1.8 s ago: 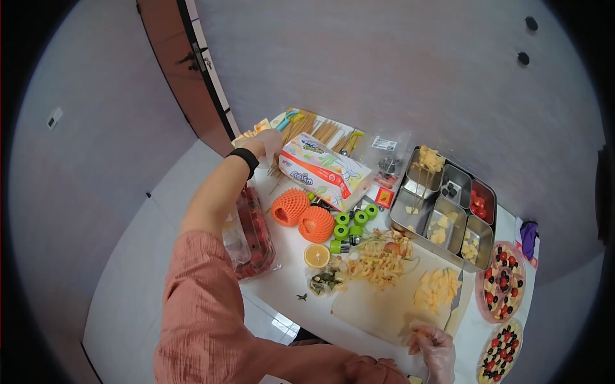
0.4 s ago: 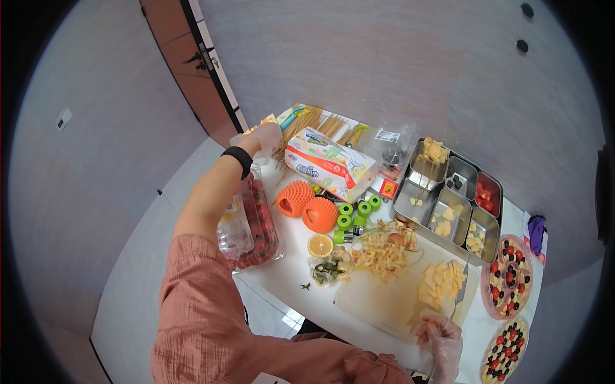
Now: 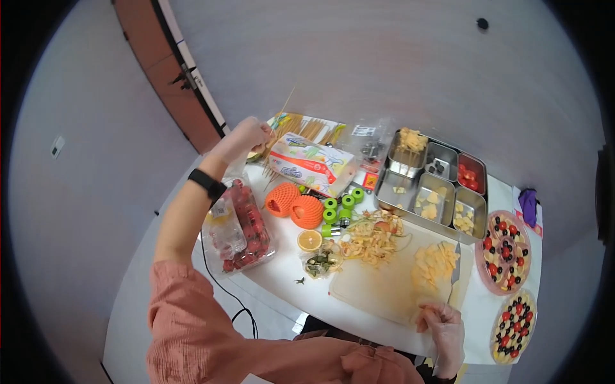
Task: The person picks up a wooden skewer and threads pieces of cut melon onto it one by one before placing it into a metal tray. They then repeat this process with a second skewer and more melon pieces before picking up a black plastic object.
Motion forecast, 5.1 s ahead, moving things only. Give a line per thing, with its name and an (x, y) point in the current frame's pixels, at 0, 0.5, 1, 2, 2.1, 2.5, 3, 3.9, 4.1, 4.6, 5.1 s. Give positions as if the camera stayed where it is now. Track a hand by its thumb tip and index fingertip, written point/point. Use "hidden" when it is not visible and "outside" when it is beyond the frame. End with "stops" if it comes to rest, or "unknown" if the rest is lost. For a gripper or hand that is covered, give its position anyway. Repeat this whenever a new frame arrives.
wooden skewer: (279, 119) (414, 232) (429, 314) (408, 301) (408, 301) (410, 299) (414, 297) (421, 302) (419, 304) (420, 306) (418, 311)
thin melon piece: hidden hidden hidden hidden hidden (441, 259) (446, 259) (467, 267) (466, 268) (466, 270) (460, 278)
left hand: (270, 140)/(268, 143) (359, 287)/(365, 284) (389, 355)/(390, 351) (390, 331)/(394, 329) (391, 329)/(394, 329) (391, 332)/(394, 329) (394, 330)/(398, 327) (395, 331)/(401, 327) (394, 332)/(400, 328) stops
right hand: (425, 312)/(421, 307) (430, 313)/(422, 306) (431, 323)/(422, 319) (458, 280)/(456, 267) (452, 278)/(448, 263) (446, 271)/(440, 259) (452, 265)/(448, 261) (474, 274)/(468, 263) (473, 274)/(467, 263) (470, 277)/(465, 266) (460, 288)/(464, 275)

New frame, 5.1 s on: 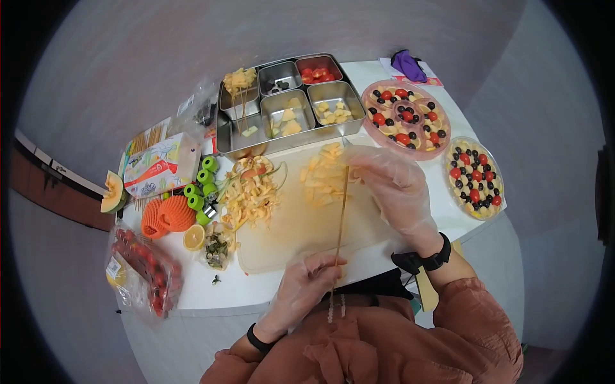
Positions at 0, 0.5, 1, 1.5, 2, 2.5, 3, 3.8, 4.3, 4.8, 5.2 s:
wooden skewer: (340, 232) (343, 229) (344, 230) (340, 222) (317, 223) (307, 226) (307, 228) (326, 227) (331, 228) (334, 230) (334, 233)
thin melon piece: (350, 168) (349, 168) (354, 174) (342, 197) (318, 199) (309, 202) (311, 204) (331, 209) (337, 207) stops
thin melon piece: hidden hidden hidden hidden hidden hidden (320, 192) (333, 158) (339, 156) (340, 162) (342, 171)
left hand: (336, 274)/(340, 265) (338, 271)/(343, 263) (340, 271)/(344, 263) (335, 267)/(340, 261) (321, 266)/(324, 258) (312, 267)/(315, 260) (308, 271)/(311, 263) (318, 275)/(321, 266) (325, 277)/(327, 267) stops
right hand: (360, 178)/(351, 161) (360, 172)/(352, 160) (362, 180)/(358, 168) (352, 203)/(348, 193) (350, 198)/(342, 188) (341, 203)/(330, 197) (338, 202)/(330, 194) (345, 157)/(340, 153) (348, 163)/(343, 153) (350, 167)/(345, 156) (348, 180)/(343, 168)

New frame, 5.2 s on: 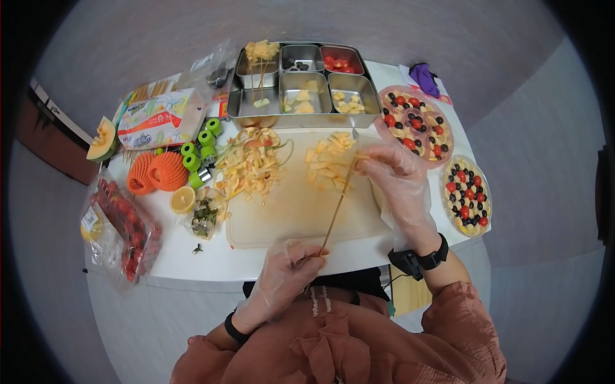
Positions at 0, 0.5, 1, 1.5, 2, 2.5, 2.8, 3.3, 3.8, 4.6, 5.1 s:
thin melon piece: (360, 156) (358, 176) (357, 188) (359, 193) (359, 193) (353, 187) (354, 188) (351, 191) (346, 188) (342, 187) (347, 190)
right hand: (364, 167)/(361, 154) (362, 185)/(359, 170) (357, 196)/(356, 185) (359, 199)/(358, 191) (360, 199)/(358, 190) (347, 206)/(351, 186) (344, 206)/(351, 187) (347, 205)/(354, 195) (347, 201)/(355, 192) (347, 202)/(350, 192) (359, 201)/(361, 187)

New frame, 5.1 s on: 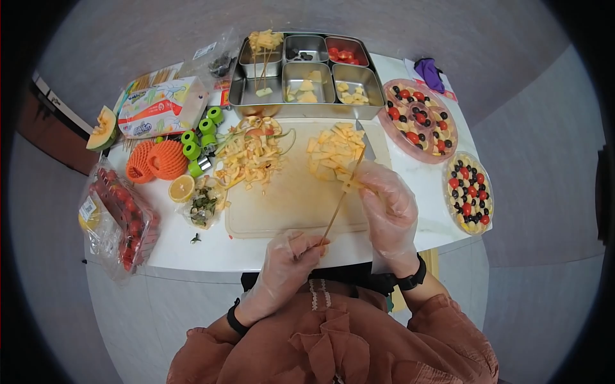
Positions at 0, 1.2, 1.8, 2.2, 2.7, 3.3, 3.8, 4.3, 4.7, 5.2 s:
wooden skewer: (337, 209) (337, 209) (309, 204) (323, 208) (341, 215) (341, 216) (341, 215) (341, 216) (338, 220) (337, 219)
thin melon piece: (346, 188) (347, 187) (313, 185) (329, 192) (350, 203) (351, 200) stops
thin melon piece: (350, 180) (349, 182) (316, 179) (333, 187) (355, 199) (354, 197) (355, 196) (356, 196) (353, 194) (351, 193)
thin melon piece: hidden hidden (350, 175) (352, 174) (371, 156) (370, 160) (370, 161) (363, 167) (351, 180) (348, 188)
left hand: (318, 250)/(324, 243) (321, 250)/(325, 241) (297, 247)/(303, 240) (308, 251)/(313, 245) (317, 259)/(321, 252) (318, 260)/(321, 251) (316, 258)/(322, 253) (319, 261)/(323, 254) stops
right hand: (361, 193)/(363, 178) (356, 193)/(356, 182) (361, 182)/(359, 170) (361, 179)/(364, 175) (381, 161)/(378, 155) (379, 168)/(380, 158) (376, 172)/(381, 161) (373, 178)/(378, 168) (365, 189)/(367, 180) (363, 196)/(364, 185)

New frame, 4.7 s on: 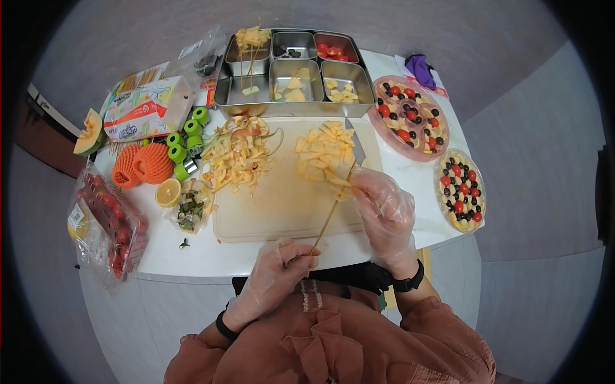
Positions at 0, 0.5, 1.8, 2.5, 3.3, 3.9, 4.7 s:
wooden skewer: (328, 222) (327, 222) (305, 212) (303, 208) (308, 211) (333, 219) (329, 218)
thin melon piece: (339, 199) (338, 198) (312, 186) (308, 185) (316, 186) (346, 193) (341, 191)
thin melon piece: (343, 195) (341, 195) (313, 182) (308, 182) (317, 182) (349, 190) (343, 189)
thin melon piece: (341, 182) (338, 190) (312, 178) (307, 178) (316, 177) (348, 186) (343, 186)
thin melon piece: hidden hidden hidden (336, 154) (342, 142) (387, 141) (376, 147)
left hand: (308, 261)/(312, 257) (311, 263)/(315, 257) (295, 257)/(305, 253) (292, 253)/(300, 248) (291, 260)/(302, 253) (311, 263)/(321, 259) (311, 261)/(319, 257)
right hand: (356, 191)/(358, 182) (354, 198)/(355, 188) (372, 180)/(370, 168) (344, 170)/(337, 158) (355, 146)/(350, 138) (402, 149)/(402, 134) (386, 156)/(388, 146)

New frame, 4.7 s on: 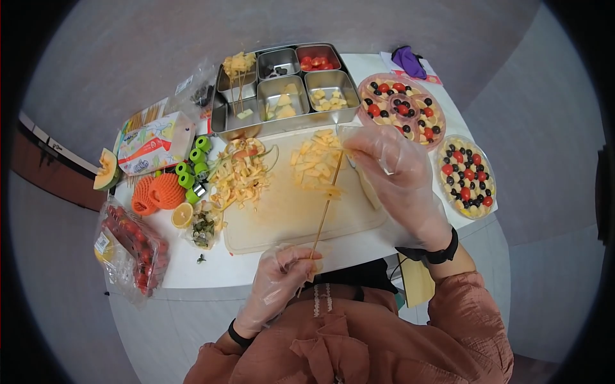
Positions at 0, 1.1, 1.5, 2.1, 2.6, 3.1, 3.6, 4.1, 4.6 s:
wooden skewer: (322, 222) (323, 221) (323, 215) (314, 213) (298, 214) (293, 213) (293, 214) (303, 216) (320, 218)
thin melon piece: (331, 196) (332, 194) (331, 190) (321, 185) (301, 186) (295, 184) (297, 184) (309, 187) (329, 192)
thin melon piece: (332, 193) (334, 191) (334, 187) (323, 182) (303, 182) (297, 180) (298, 181) (312, 184) (332, 189)
thin melon piece: (332, 190) (333, 188) (333, 185) (322, 179) (301, 178) (296, 177) (297, 177) (311, 181) (331, 186)
thin melon piece: (345, 150) (340, 171) (337, 177) (324, 175) (303, 175) (298, 173) (299, 173) (313, 178) (335, 183)
left hand: (308, 264)/(317, 259) (311, 261)/(318, 257) (310, 258)/(317, 254) (306, 257)/(313, 251) (295, 254)/(300, 248) (290, 253)/(297, 248) (288, 256)/(295, 249) (294, 258)/(301, 251) (306, 262)/(311, 257)
right hand: (358, 156)/(355, 146) (353, 178)/(347, 166) (350, 185)/(346, 174) (354, 177)/(351, 168) (344, 187)/(344, 185) (330, 175)/(332, 169) (328, 174)/(332, 166) (341, 157)/(336, 149) (345, 154)/(337, 140)

